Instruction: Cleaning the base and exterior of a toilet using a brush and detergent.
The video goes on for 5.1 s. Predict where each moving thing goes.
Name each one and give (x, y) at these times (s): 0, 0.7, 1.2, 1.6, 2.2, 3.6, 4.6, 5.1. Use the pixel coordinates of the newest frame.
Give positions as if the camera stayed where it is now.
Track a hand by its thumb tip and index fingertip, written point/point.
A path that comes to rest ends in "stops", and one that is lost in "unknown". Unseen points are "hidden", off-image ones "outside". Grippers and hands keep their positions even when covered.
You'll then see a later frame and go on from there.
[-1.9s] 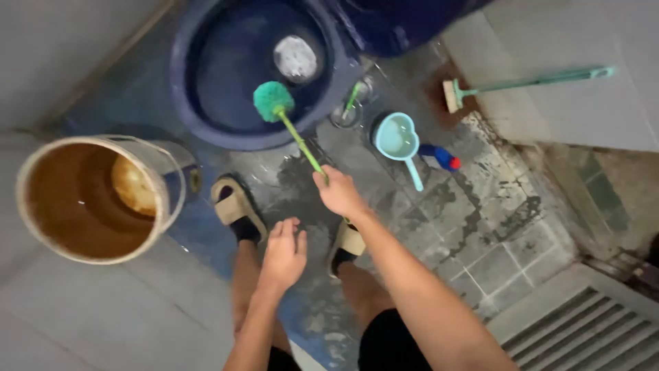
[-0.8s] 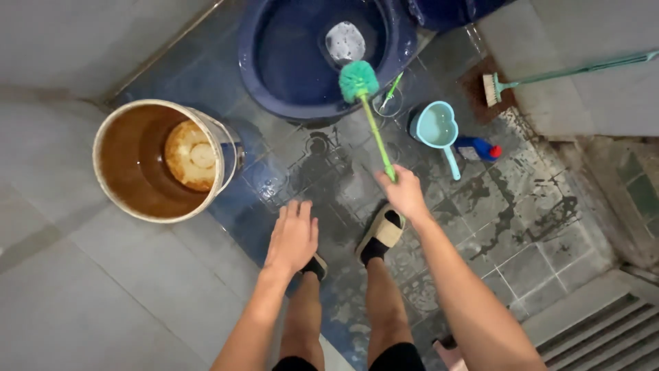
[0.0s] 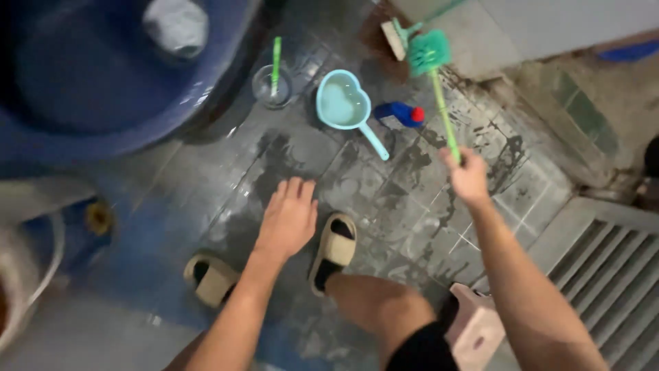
green toilet brush: (440, 101) (431, 148) (418, 169) stops
blue detergent bottle: (396, 115) (396, 115) (445, 173) (429, 182) (345, 177) (316, 208) (321, 221) (317, 219)
red bottle cap: (417, 114) (417, 114) (468, 184) (446, 186) (317, 148) hidden hidden hidden
left hand: (311, 202)/(307, 184) (365, 170)/(363, 164) (341, 166)/(338, 161) (327, 169)/(325, 163) (296, 132)/(298, 118) (289, 127)/(286, 137) (301, 155)/(301, 152) (308, 154)/(305, 155)
right hand: (439, 153)/(443, 162) (432, 161)/(438, 160) (438, 159)/(461, 139) (442, 141)/(454, 131) (354, 139)/(352, 122) (310, 185)/(319, 154) (315, 205)/(313, 165) (312, 200)/(302, 174)

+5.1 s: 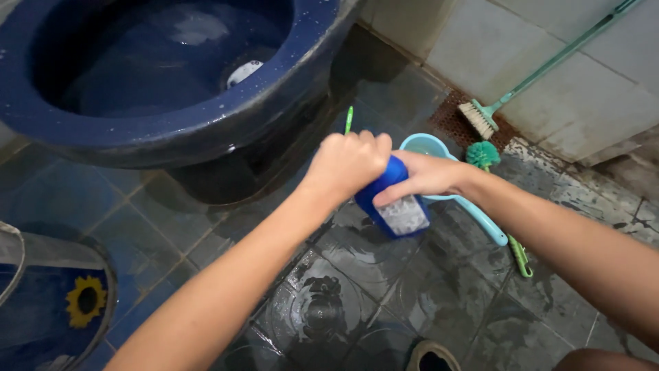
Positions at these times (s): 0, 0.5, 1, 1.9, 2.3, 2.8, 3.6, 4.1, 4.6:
blue detergent bottle: (393, 198) (393, 210) (405, 223) (411, 181) (409, 218) (383, 198) (390, 174) (394, 137) (411, 172)
red bottle cap: hidden hidden hidden hidden hidden (364, 132) (379, 143) (367, 116) (396, 117)
left hand: (370, 151)/(367, 150) (355, 176)/(359, 167) (361, 145)/(357, 147) (352, 176)/(356, 165) (368, 151)/(360, 150) (345, 69)/(382, 82) (365, 48)/(394, 87) (339, 68)/(358, 77) (388, 121)/(406, 108)
right hand: (378, 203)/(362, 176) (371, 210)/(372, 191) (398, 202)/(352, 207) (397, 200)/(370, 170) (410, 216)/(361, 209) (383, 194)/(347, 179) (374, 200)/(358, 145) (376, 165)/(400, 98) (418, 183)/(380, 152)

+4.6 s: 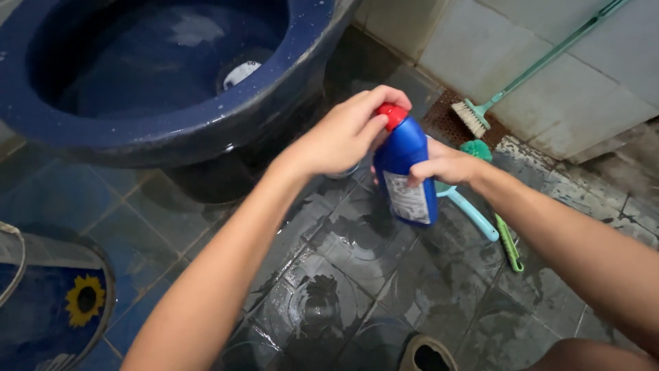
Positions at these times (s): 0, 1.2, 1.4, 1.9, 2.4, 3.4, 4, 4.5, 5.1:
blue detergent bottle: (406, 170) (411, 164) (417, 159) (425, 174) (430, 187) (466, 194) (471, 182) (457, 182) (441, 191)
red bottle cap: (391, 115) (341, 131) (310, 179) hidden hidden hidden hidden hidden hidden
clear plastic cup: (343, 171) (343, 171) (343, 171) (338, 146) (336, 165) (356, 205) (364, 194) (362, 192) (354, 199)
green and white toothbrush: (349, 117) (349, 117) (349, 117) (349, 117) (337, 148) (357, 202) (358, 196) stops
left hand: (383, 119)/(401, 106) (337, 116)/(348, 119) (315, 157)/(316, 166) (325, 162)/(321, 169) (323, 172)/(323, 183) (347, 198)/(340, 213) (352, 187)/(349, 203) (348, 189)/(346, 204) (338, 204)/(338, 215)
right hand: (413, 180)/(375, 151) (399, 147)/(380, 142) (404, 145)/(389, 140) (409, 156)/(392, 152) (404, 175)/(398, 164) (426, 211)/(418, 169) (431, 193)/(425, 147) (416, 191)/(416, 152) (408, 200)/(409, 168)

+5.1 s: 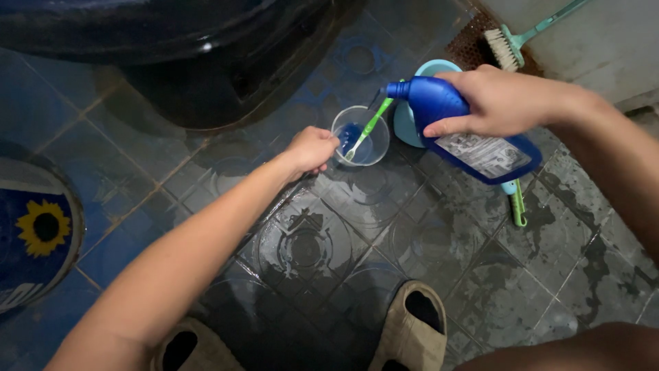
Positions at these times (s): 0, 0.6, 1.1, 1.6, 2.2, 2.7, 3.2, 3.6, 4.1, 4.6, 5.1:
blue detergent bottle: (466, 131) (453, 136) (425, 136) (434, 120) (422, 128) (428, 133) (434, 139) (431, 148) (421, 161) stops
red bottle cap: hidden hidden (332, 85) (411, 64) (415, 65) (397, 82) (442, 92) (457, 130) (464, 146) stops
clear plastic cup: (359, 136) (350, 149) (356, 145) (356, 145) (356, 145) (356, 145) (356, 145) (346, 143) (352, 112) (312, 101) (88, 143)
green and white toothbrush: (372, 123) (361, 131) (405, 112) (405, 112) (405, 112) (405, 112) (405, 112) (362, 121) (368, 57) hidden hidden
left hand: (338, 142)/(337, 155) (331, 156)/(328, 169) (331, 70)/(338, 67) (415, 67)/(413, 60) (416, 84)/(423, 60) (422, 68)/(402, 98) (423, 93)/(414, 61) (329, 150)/(319, 156) (316, 110)/(303, 129) (241, 77)/(224, 114) outside
right hand: (427, 138)/(430, 101) (421, 147)/(416, 110) (423, 141)/(402, 109) (425, 126)/(411, 91) (414, 129)/(397, 85) (402, 140)/(393, 98) (438, 150)/(415, 114) (445, 163)/(436, 128) (508, 64)/(503, 9) (475, 44)/(413, 3) (294, 161)/(269, 134)

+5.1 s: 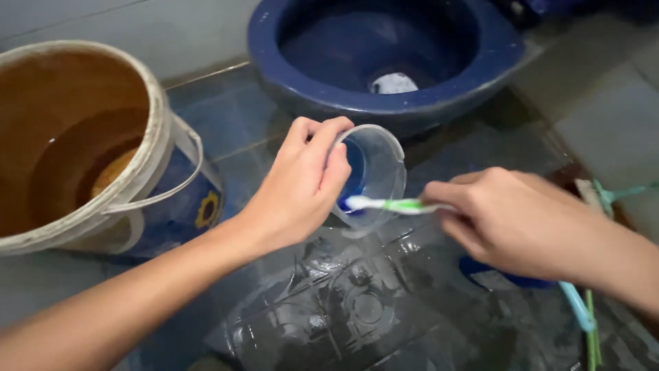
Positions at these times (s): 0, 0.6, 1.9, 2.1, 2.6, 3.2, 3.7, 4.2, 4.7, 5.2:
clear plastic cup: (362, 177) (321, 200) (274, 198) (276, 200) (276, 195) (265, 182) stops
green and white toothbrush: (402, 206) (313, 211) (324, 156) (327, 148) (308, 170) (288, 172) (285, 137) (285, 160) (276, 145) (287, 172)
left hand: (342, 152)/(347, 124) (297, 180)/(310, 158) (248, 196)/(260, 189) (247, 197)/(258, 193) (251, 191)/(263, 182) (242, 175)/(253, 168) stops
right hand: (445, 221)/(432, 203) (389, 217)/(376, 193) (393, 172)/(368, 157) (392, 166)/(370, 148) (378, 173)/(353, 162) (351, 187)/(336, 167) (346, 166)/(335, 147) (344, 185)/(332, 161) (331, 168)/(321, 147) (339, 185)/(329, 164)

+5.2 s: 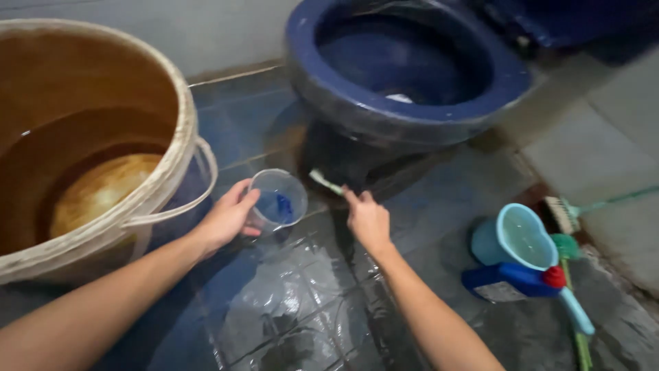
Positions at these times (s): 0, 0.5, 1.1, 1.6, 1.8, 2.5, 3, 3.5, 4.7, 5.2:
clear plastic cup: (276, 199) (276, 202) (267, 210) (271, 215) (268, 220) (265, 223) (262, 229) (271, 220) (301, 217) (296, 222)
green and white toothbrush: (334, 188) (349, 184) (343, 155) (321, 186) (339, 143) (311, 175) (308, 161) (338, 155) (375, 179) (364, 194)
left hand: (258, 191)/(261, 184) (255, 191)/(257, 182) (250, 205)/(254, 198) (251, 207)/(255, 200) (249, 211)/(253, 202) (246, 218)/(244, 207) (243, 224)/(244, 214) (251, 217)/(252, 206) (279, 206)/(285, 199) (278, 211)/(279, 199)
right hand: (355, 202)/(347, 181) (373, 204)/(361, 185) (364, 180)/(360, 166) (338, 197)/(333, 180) (348, 176)/(343, 159) (318, 186)/(321, 188) (312, 169)/(310, 170) (355, 167)/(354, 168) (394, 179)/(394, 177) (385, 200)/(385, 201)

